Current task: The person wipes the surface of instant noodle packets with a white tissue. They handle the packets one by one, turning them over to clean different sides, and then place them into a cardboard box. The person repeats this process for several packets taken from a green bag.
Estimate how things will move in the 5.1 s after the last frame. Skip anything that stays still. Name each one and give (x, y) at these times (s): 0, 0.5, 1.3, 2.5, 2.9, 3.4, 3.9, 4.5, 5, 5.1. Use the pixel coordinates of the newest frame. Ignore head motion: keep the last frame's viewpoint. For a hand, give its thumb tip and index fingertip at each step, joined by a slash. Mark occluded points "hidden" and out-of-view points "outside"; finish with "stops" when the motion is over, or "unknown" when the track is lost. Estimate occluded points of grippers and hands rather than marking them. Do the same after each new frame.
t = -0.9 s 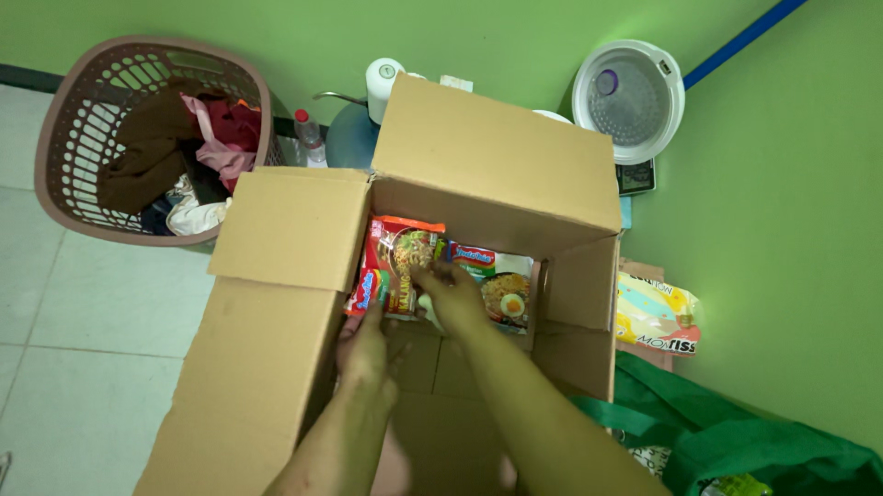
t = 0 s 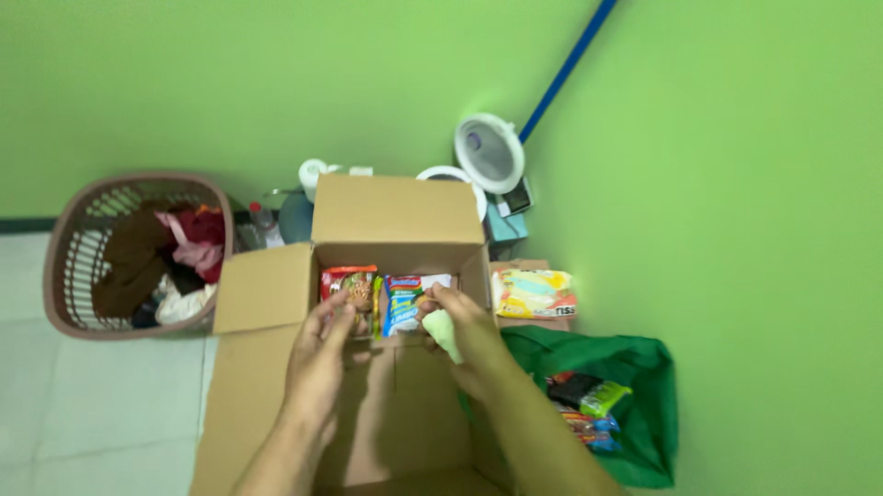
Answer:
white tissue: (441, 332) (517, 374) (584, 364) (558, 386) (529, 365) (537, 388) (533, 396) (517, 398) (517, 434) (523, 396)
black and green noodle packet: (602, 398) (602, 398) (602, 398) (602, 398) (602, 398) (571, 401) (569, 393) (611, 397) outside outside
left hand: (348, 309)/(348, 294) (424, 347)/(420, 305) (597, 372)/(561, 325) (565, 404)/(557, 394) (533, 380)/(516, 322) (541, 409)/(537, 369) (536, 413)/(535, 379) (536, 410)/(528, 400) (594, 426)/(549, 415) (603, 379)/(552, 385)
right hand: (440, 288)/(429, 298) (535, 337)/(511, 302) (638, 389)/(606, 360) (570, 372)/(569, 377) (570, 363)/(555, 323) (564, 417)/(545, 372) (562, 407)/(559, 382) (596, 391)/(597, 369) (804, 395)/(734, 361) (865, 410)/(767, 358)

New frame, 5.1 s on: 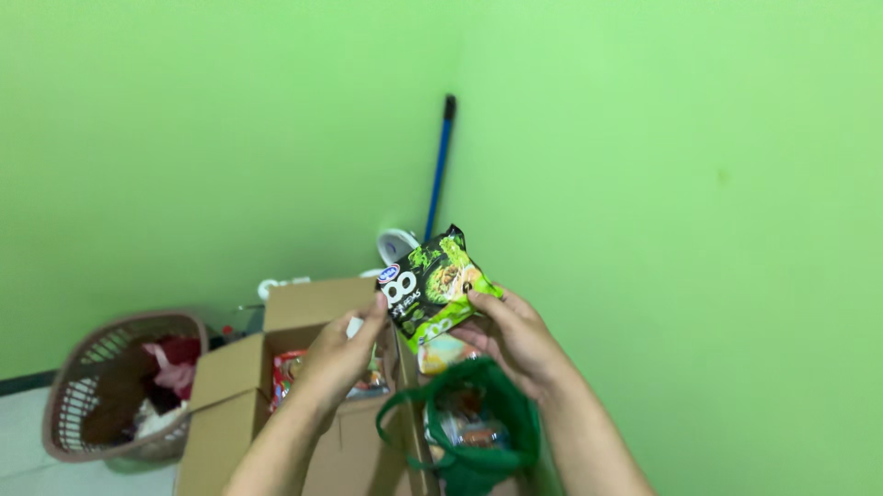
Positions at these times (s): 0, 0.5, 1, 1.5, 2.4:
white tissue: (355, 327) (290, 321) (342, 332) (432, 268) (403, 241)
black and green noodle packet: (435, 288) (356, 272) (336, 260) (312, 250) (313, 287)
left hand: (379, 304)/(383, 330) (322, 278)/(353, 277) (303, 265)/(346, 257) (288, 264)/(305, 254) (290, 299)/(303, 286)
right hand: (476, 291)/(457, 285) (417, 292)/(397, 281) (340, 355)/(359, 287) (422, 282)/(432, 269) (402, 245)/(423, 227)

